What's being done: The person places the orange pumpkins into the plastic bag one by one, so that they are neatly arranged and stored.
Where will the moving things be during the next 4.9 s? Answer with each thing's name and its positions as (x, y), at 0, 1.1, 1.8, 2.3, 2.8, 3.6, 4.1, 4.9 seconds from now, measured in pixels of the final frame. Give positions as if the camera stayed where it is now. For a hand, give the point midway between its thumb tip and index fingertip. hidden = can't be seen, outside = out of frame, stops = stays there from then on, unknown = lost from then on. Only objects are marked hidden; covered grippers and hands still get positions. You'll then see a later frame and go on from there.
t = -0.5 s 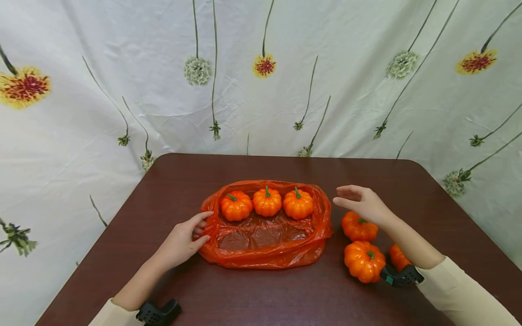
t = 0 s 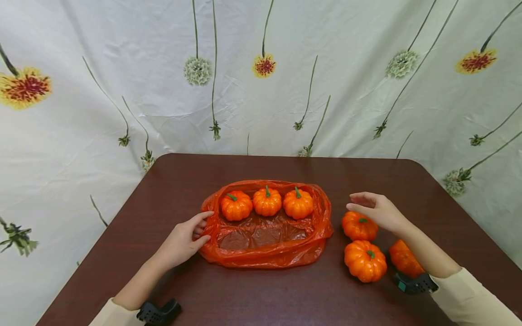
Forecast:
small orange pumpkin: (360, 226) (360, 226) (359, 224) (359, 223) (357, 220) (349, 217) (340, 219) (313, 219)
right hand: (338, 200) (345, 212) (343, 218) (344, 216) (344, 212) (337, 208) (327, 209) (299, 211)

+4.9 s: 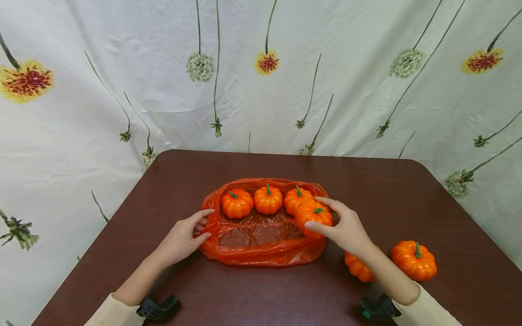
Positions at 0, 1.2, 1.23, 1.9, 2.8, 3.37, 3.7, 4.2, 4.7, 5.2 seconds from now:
small orange pumpkin: (314, 218) (276, 222) (275, 222) (258, 226) (239, 227) (235, 230) (234, 231) stops
right hand: (300, 210) (261, 214) (260, 214) (243, 218) (226, 219) (222, 224) (220, 225) (219, 226) (223, 226) (235, 227)

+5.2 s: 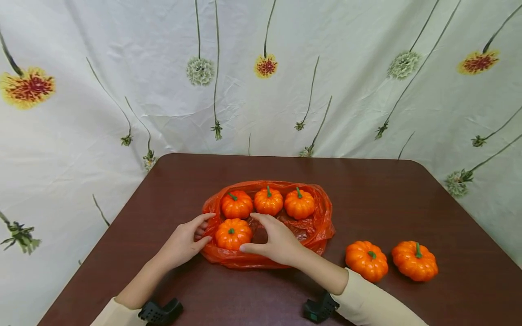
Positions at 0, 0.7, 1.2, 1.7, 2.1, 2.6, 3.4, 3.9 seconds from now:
right hand: (236, 229) (263, 225) (289, 223) (306, 225) (320, 226) (347, 227) (389, 226) (407, 228)

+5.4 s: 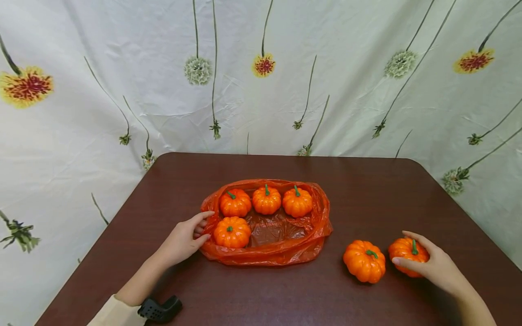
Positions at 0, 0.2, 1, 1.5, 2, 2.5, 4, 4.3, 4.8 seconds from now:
small orange pumpkin: (409, 257) (410, 257) (411, 253) (408, 245) (399, 235) (385, 228) (334, 223) (322, 224) (304, 225)
right hand: (388, 243) (387, 244) (391, 242) (388, 234) (379, 224) (364, 218) (312, 216) (302, 219) (284, 218)

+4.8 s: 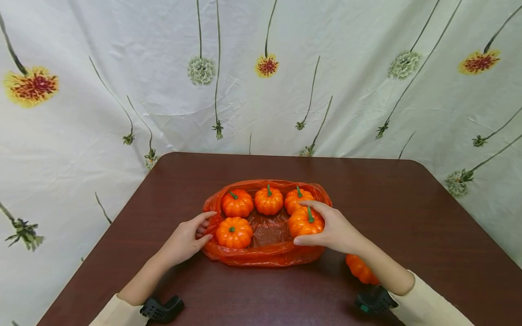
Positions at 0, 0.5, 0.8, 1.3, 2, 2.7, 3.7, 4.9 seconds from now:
small orange pumpkin: (307, 225) (288, 224) (277, 225) (272, 226) (268, 229) hidden (270, 231) (270, 231)
right hand: (286, 219) (269, 219) (259, 219) (253, 219) (250, 222) unknown

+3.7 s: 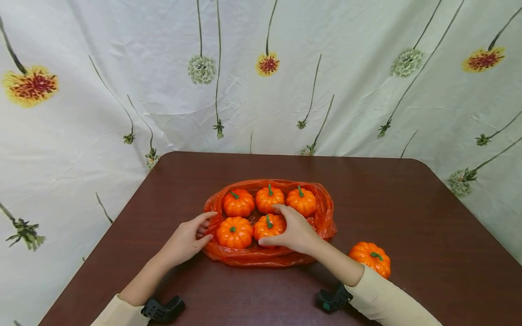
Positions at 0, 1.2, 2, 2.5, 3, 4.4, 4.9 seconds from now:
right hand: (255, 223) (294, 223) (324, 226) (341, 233) (348, 246) (351, 255) (344, 250)

